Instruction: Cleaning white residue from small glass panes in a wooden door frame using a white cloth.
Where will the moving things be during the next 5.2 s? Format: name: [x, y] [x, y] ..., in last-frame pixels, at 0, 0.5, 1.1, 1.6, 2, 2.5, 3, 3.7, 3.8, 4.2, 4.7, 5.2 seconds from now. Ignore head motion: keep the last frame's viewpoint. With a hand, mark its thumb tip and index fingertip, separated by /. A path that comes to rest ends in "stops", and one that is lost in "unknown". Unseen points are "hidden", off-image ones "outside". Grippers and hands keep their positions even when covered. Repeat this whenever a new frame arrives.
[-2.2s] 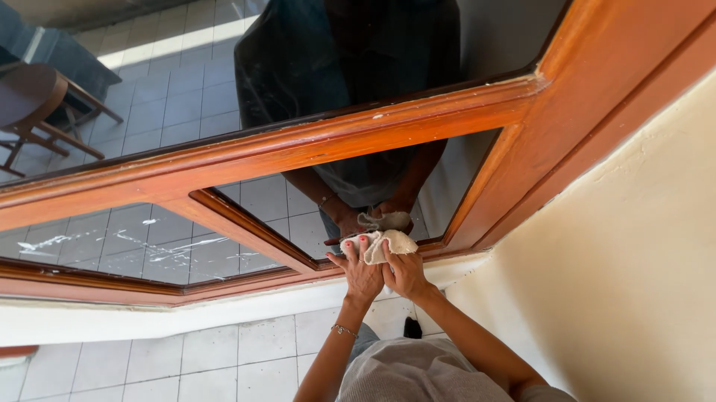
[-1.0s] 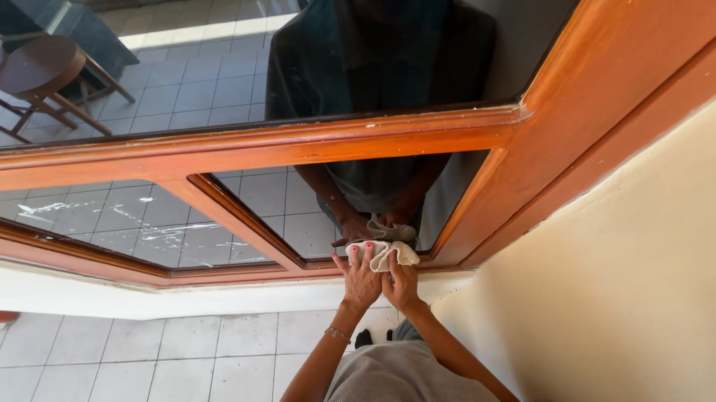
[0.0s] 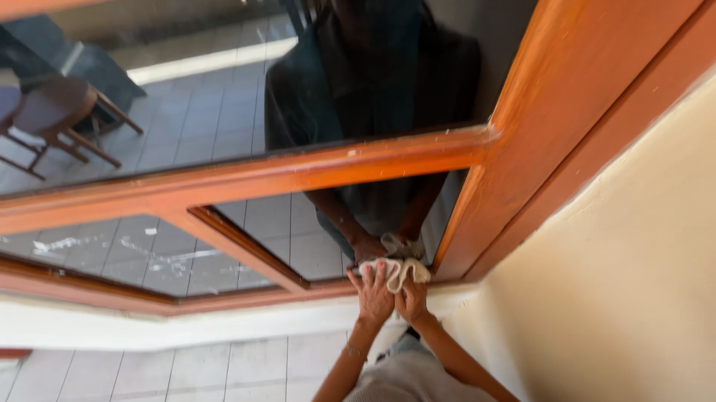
white cloth: [397, 272] [398, 264] [405, 257] [405, 255] [397, 255] [394, 252] [404, 258] [407, 251] [410, 250] [410, 250] [412, 258] [406, 264]
left hand: [394, 281]/[397, 262] [394, 273]/[396, 256] [399, 269]/[403, 251] [399, 264]/[403, 248] [395, 270]/[396, 251] [391, 265]/[391, 242] [397, 270]/[398, 250] [396, 266]/[401, 247] [399, 265]/[403, 246] [399, 268]/[404, 250] [406, 273]/[409, 253] [407, 281]/[406, 259]
right hand: [397, 283]/[398, 268] [396, 273]/[401, 254] [401, 267]/[406, 252] [402, 264]/[406, 247] [399, 270]/[398, 250] [397, 272]/[397, 244] [401, 273]/[408, 251] [399, 271]/[408, 246] [401, 268]/[411, 245] [401, 270]/[413, 243] [403, 274]/[409, 252] [403, 281]/[406, 261]

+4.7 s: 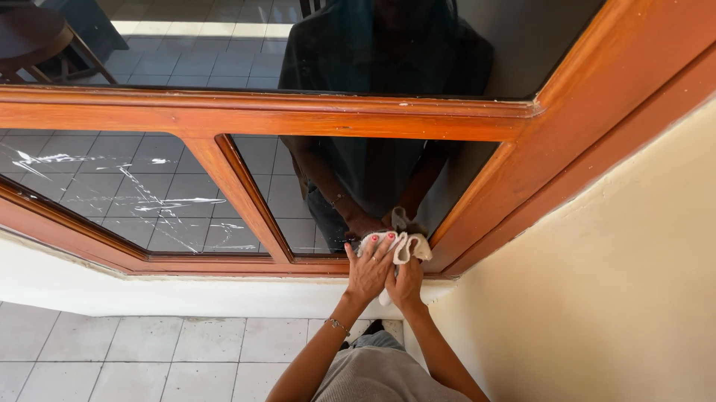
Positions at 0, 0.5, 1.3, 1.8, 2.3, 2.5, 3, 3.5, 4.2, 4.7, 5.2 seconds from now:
white cloth: [401, 247] [393, 253] [376, 251] [370, 249] [360, 242] [361, 249] [363, 248] [368, 245] [367, 240] [360, 235] [354, 241]
left hand: [391, 262]/[397, 243] [391, 270]/[393, 248] [373, 265]/[375, 245] [367, 262]/[368, 242] [363, 254]/[356, 232] [364, 262]/[358, 239] [366, 260]/[359, 238] [371, 260]/[364, 236] [367, 250]/[362, 228] [359, 248]/[353, 224] [356, 255]/[351, 232]
right hand: [391, 260]/[400, 239] [389, 268]/[395, 248] [375, 265]/[382, 243] [370, 265]/[375, 243] [363, 258]/[364, 237] [364, 265]/[364, 244] [366, 263]/[366, 242] [371, 261]/[373, 240] [367, 254]/[368, 239] [363, 252]/[364, 232] [358, 261]/[356, 249]

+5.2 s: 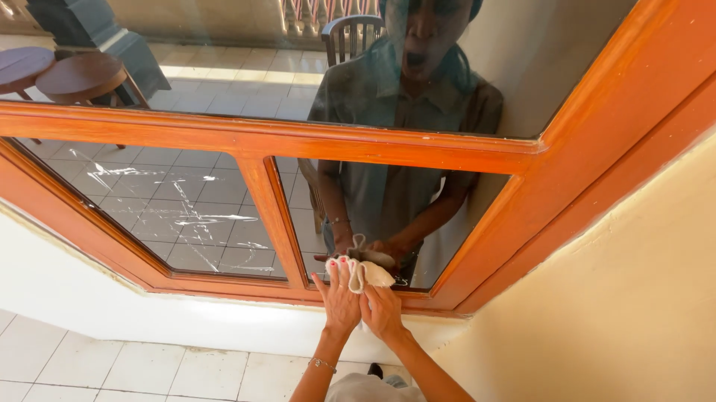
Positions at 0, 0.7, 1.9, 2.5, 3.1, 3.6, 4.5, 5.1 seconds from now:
white cloth: [360, 274] [339, 268] [330, 280] [324, 282] [325, 279] [329, 290] stops
left hand: [362, 289]/[358, 265] [343, 276]/[330, 256] [339, 291]/[324, 271] [340, 293]/[327, 274] [342, 289]/[327, 269] [341, 300]/[330, 281] [334, 295]/[320, 276] [327, 299]/[313, 281]
right hand: [364, 293]/[362, 281] [345, 287]/[343, 281] [339, 301]/[336, 286] [336, 302]/[329, 288] [336, 300]/[330, 285] [338, 311]/[333, 294] [334, 304]/[329, 289] [328, 307]/[328, 292]

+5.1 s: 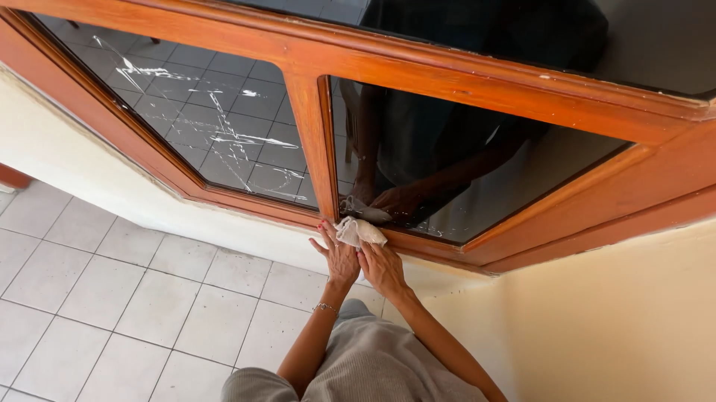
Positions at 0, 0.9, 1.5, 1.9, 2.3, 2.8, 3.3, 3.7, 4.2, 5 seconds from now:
left hand: [356, 244]/[345, 224] [355, 244]/[348, 224] [355, 249]/[348, 228] [351, 251]/[348, 229] [354, 248]/[346, 226] [356, 247]/[350, 225] [359, 247]/[352, 226] [363, 242]/[360, 223] [356, 241]/[354, 222] [359, 256]/[357, 235]
right hand: [359, 254]/[362, 240] [350, 253]/[355, 237] [347, 255]/[350, 242] [345, 250]/[344, 235] [345, 248]/[344, 230] [344, 249]/[347, 235] [347, 249]/[351, 233] [349, 242]/[354, 221] [347, 245]/[353, 230] [354, 260]/[361, 244]

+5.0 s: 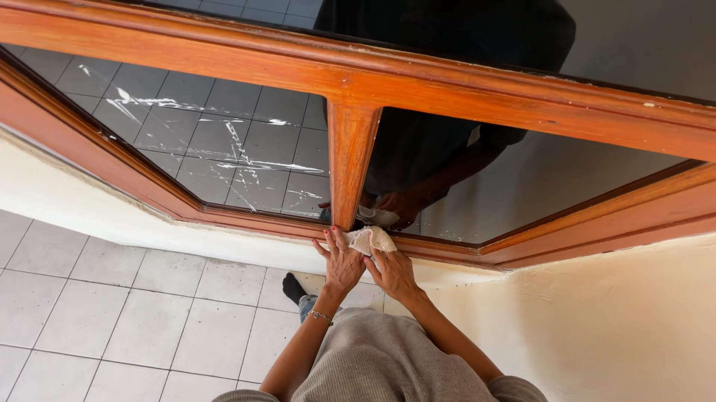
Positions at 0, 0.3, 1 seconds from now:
right hand: [366, 261]/[372, 243] [363, 251]/[372, 224] [355, 262]/[360, 251]

